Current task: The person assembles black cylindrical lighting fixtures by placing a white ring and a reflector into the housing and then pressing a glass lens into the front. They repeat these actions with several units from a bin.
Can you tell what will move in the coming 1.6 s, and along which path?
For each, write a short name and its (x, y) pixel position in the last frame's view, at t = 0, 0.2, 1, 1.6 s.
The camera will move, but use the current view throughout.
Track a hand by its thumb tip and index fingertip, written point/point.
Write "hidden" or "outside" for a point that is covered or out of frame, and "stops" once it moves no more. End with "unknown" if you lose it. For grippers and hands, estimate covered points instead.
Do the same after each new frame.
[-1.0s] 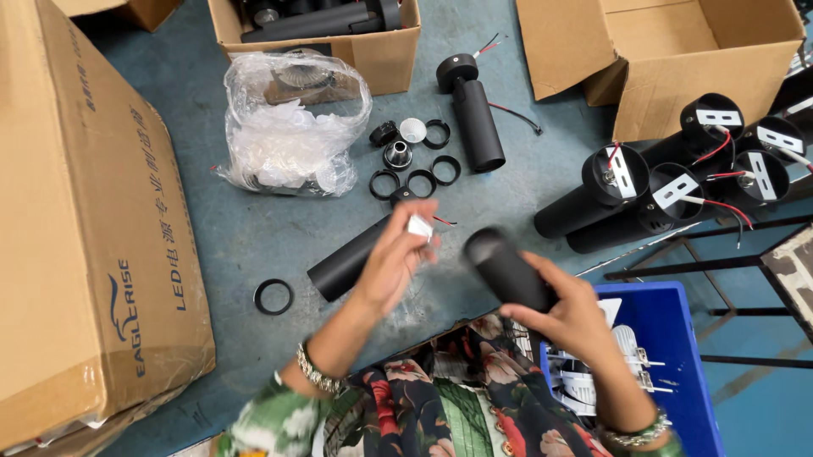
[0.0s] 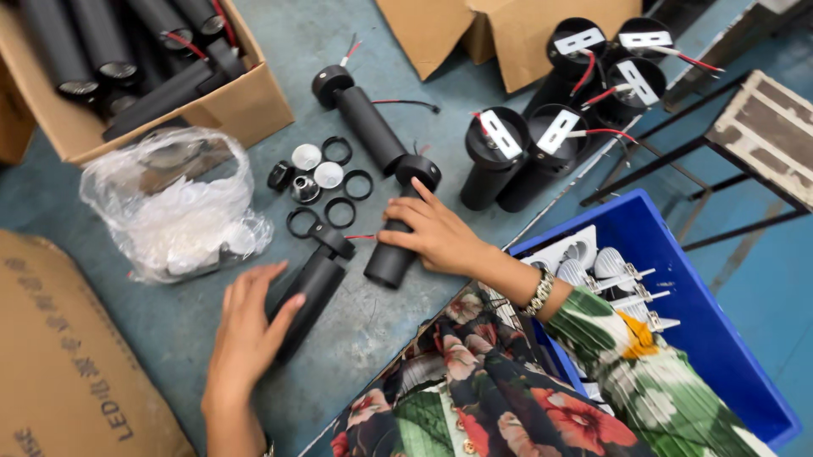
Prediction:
black cylindrical light fixture: (400, 228) (407, 207) (397, 217) (397, 217)
black cylindrical light fixture: (309, 294) (311, 294) (305, 267) (373, 302)
left hand: (301, 299)/(282, 263) (316, 323)/(283, 285) (281, 291)/(306, 276) (269, 380)/(254, 318)
right hand: (422, 244)/(380, 235) (418, 227)/(382, 215) (408, 248)/(403, 224) (355, 344)/(327, 295)

